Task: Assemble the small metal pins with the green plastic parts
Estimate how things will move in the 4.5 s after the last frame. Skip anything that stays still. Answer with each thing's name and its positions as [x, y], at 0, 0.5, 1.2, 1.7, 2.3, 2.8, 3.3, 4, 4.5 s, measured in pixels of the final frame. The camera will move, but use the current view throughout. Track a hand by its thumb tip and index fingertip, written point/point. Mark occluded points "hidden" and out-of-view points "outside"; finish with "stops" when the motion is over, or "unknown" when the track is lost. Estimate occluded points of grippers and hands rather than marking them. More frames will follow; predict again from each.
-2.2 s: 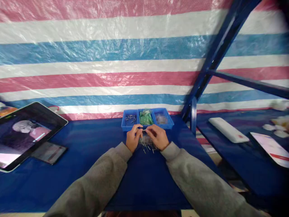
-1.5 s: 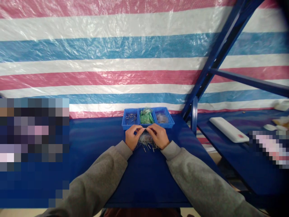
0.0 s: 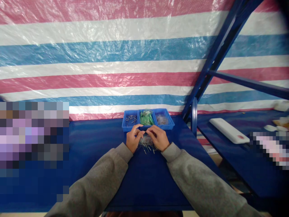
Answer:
small clear plastic bag: hidden hidden hidden hidden [136, 147] [136, 147] [138, 140] [147, 131] [147, 131]
small metal pin: [145, 131] [146, 130] [144, 129] [145, 131] [135, 122] hidden hidden hidden hidden
left hand: [144, 132]/[143, 127] [143, 131]/[142, 132] [141, 130]/[145, 127] [143, 131]/[143, 127] [137, 124]/[138, 123] [137, 132]/[136, 132] [139, 138]/[140, 138] [145, 132]/[146, 130] [145, 132]/[146, 131]
right hand: [148, 132]/[147, 134] [149, 131]/[147, 133] [151, 129]/[149, 131] [149, 131]/[147, 133] [152, 129]/[149, 129] [144, 139]/[143, 137] [149, 131]/[147, 133] [150, 130]/[149, 132] [150, 129]/[150, 130]

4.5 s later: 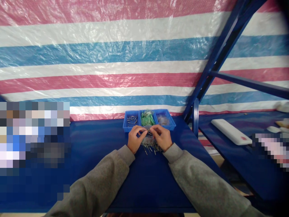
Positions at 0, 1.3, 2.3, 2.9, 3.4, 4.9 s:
left hand: [147, 132]/[147, 132] [146, 132]/[145, 132] [145, 131]/[144, 134] [144, 130]/[146, 130] [146, 132]/[142, 127] [148, 133]/[148, 132]

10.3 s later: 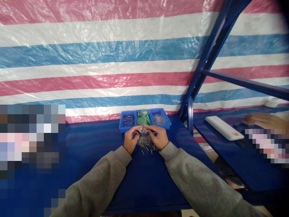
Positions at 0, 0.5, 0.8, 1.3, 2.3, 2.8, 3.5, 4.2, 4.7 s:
small clear plastic bag: [143, 130] [143, 131] [143, 130] [142, 130] [142, 131] [143, 131] [148, 125] [158, 120] hidden
left hand: [141, 133]/[142, 128] [141, 131]/[142, 130] [141, 131]/[139, 127] [140, 130]/[140, 129] [141, 132]/[142, 130] [141, 132]/[144, 133] [136, 129]/[136, 126] [138, 130]/[139, 130] [138, 130]/[139, 130]
right hand: [149, 130]/[144, 128] [146, 130]/[145, 131] [147, 130]/[146, 127] [146, 131]/[144, 130] [145, 131]/[144, 128] [147, 130]/[145, 131] [152, 124]/[152, 126] [151, 126]/[151, 126] [144, 138]/[146, 137]

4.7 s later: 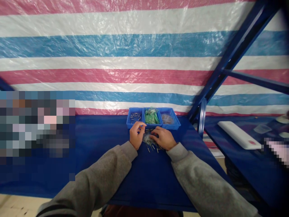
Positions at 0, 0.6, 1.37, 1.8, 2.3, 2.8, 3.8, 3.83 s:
small clear plastic bag: [148, 137] [148, 137] [148, 137] [151, 130] stops
right hand: [150, 136]/[152, 135] [150, 138]/[150, 135] [149, 136]/[152, 135] [153, 128]/[156, 128] [154, 128]/[155, 128] stops

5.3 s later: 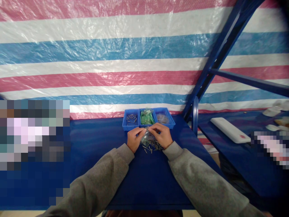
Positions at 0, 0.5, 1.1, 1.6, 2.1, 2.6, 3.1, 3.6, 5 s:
left hand: [146, 131]/[147, 132] [146, 132]/[148, 130] [145, 131]/[146, 131] [145, 131]/[143, 127] [145, 132]/[148, 130] [145, 131]/[146, 130] [143, 130]/[143, 128] [146, 132]/[147, 130] [144, 131]/[143, 127]

